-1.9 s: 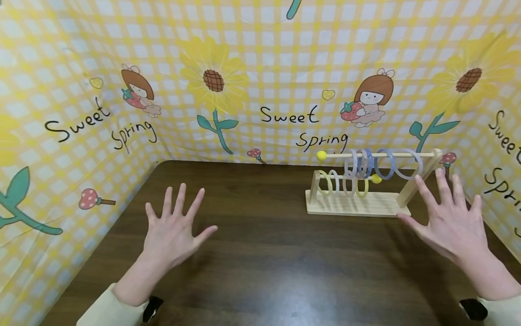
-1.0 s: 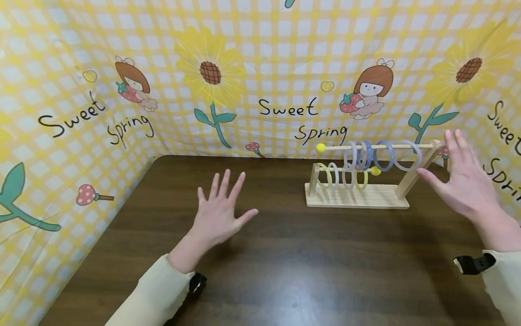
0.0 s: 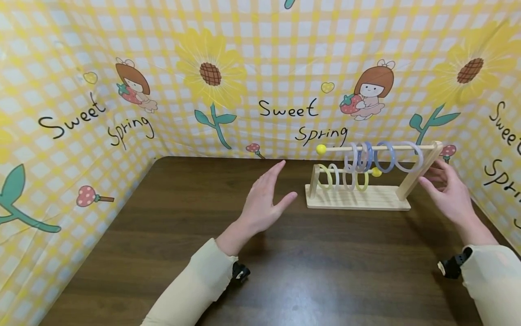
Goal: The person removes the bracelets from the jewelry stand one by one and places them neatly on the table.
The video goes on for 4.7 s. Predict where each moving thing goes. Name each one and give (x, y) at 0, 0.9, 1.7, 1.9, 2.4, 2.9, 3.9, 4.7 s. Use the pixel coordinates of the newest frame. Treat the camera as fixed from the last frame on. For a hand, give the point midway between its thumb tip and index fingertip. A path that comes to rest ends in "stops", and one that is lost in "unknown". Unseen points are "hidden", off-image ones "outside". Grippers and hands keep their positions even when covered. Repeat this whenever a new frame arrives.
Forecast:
pale lavender bracelet: (351, 158) (351, 158) (351, 158) (351, 158) (354, 157) (353, 156) (343, 149) (319, 147)
left hand: (281, 177) (315, 170) (337, 167) (339, 168) (344, 166) (344, 168) (334, 164) (312, 160)

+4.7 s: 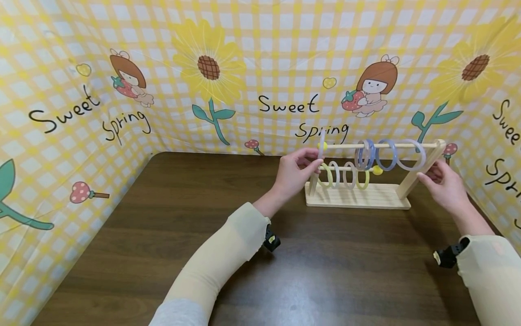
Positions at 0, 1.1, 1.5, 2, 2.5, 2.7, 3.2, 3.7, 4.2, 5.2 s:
pale lavender bracelet: (321, 145) (278, 149) (260, 151) (235, 161) (212, 163) (207, 166) (198, 175) (188, 184) (187, 191) (184, 194)
left hand: (312, 158) (269, 161) (248, 162) (215, 161) (195, 161) (191, 162) (182, 168) (175, 176) (173, 183) (175, 187)

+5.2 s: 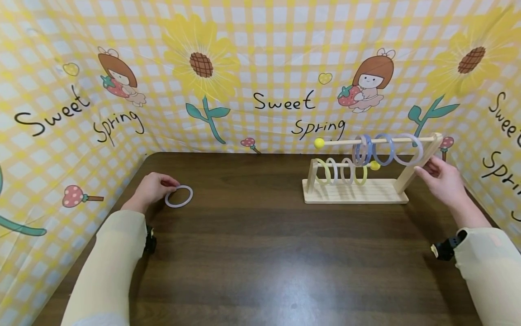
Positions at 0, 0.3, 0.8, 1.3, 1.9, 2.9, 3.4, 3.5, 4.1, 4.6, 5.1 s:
left hand: (170, 187) (170, 187) (179, 179) (227, 169) (287, 165) (342, 164) (345, 162) (348, 161) (352, 164) (348, 165) (339, 163)

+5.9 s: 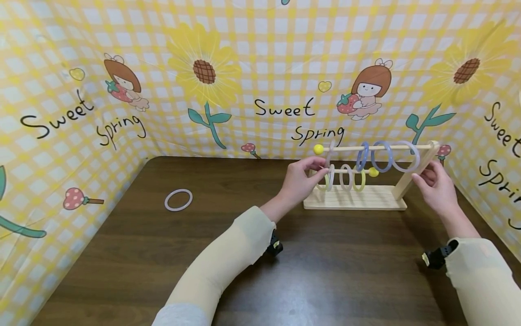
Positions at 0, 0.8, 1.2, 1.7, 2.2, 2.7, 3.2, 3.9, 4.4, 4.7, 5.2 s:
translucent pinkish-gray bracelet: (329, 153) (311, 151) (295, 149) (271, 153) (255, 158) (241, 173) (225, 176) (214, 182) (208, 189) (207, 194) (204, 199)
left hand: (319, 168) (299, 165) (281, 161) (257, 165) (239, 166) (223, 168) (208, 169) (200, 173) (196, 179) (195, 184) (198, 187)

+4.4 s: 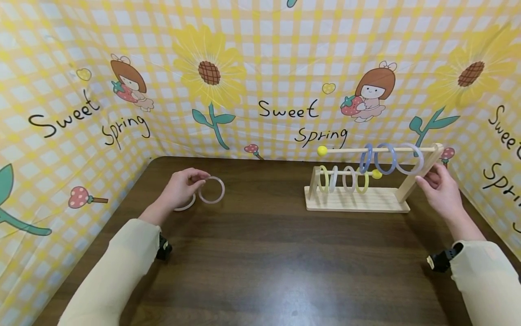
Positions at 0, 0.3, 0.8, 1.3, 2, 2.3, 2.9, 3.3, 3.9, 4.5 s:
left hand: (200, 179) (199, 184) (201, 187) (202, 188) (202, 186) (211, 182) (248, 176) (276, 172) (307, 171) (335, 173)

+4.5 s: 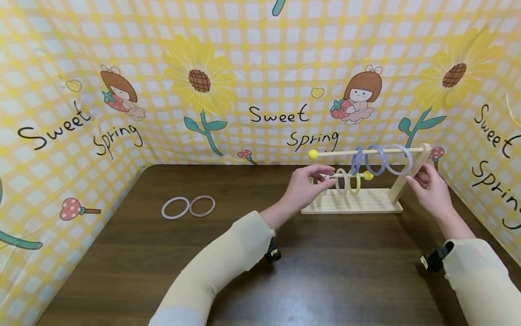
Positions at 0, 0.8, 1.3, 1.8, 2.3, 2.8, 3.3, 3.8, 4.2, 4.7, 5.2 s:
blue bracelet: (357, 161) (357, 161) (359, 160) (358, 160) (360, 156) (350, 153) (335, 155) (319, 156) (306, 156) (286, 156) (265, 155)
left hand: (326, 176) (346, 172) (352, 172) (348, 171) (348, 168) (339, 167) (323, 169) (307, 169) (295, 169) (275, 169) (253, 168)

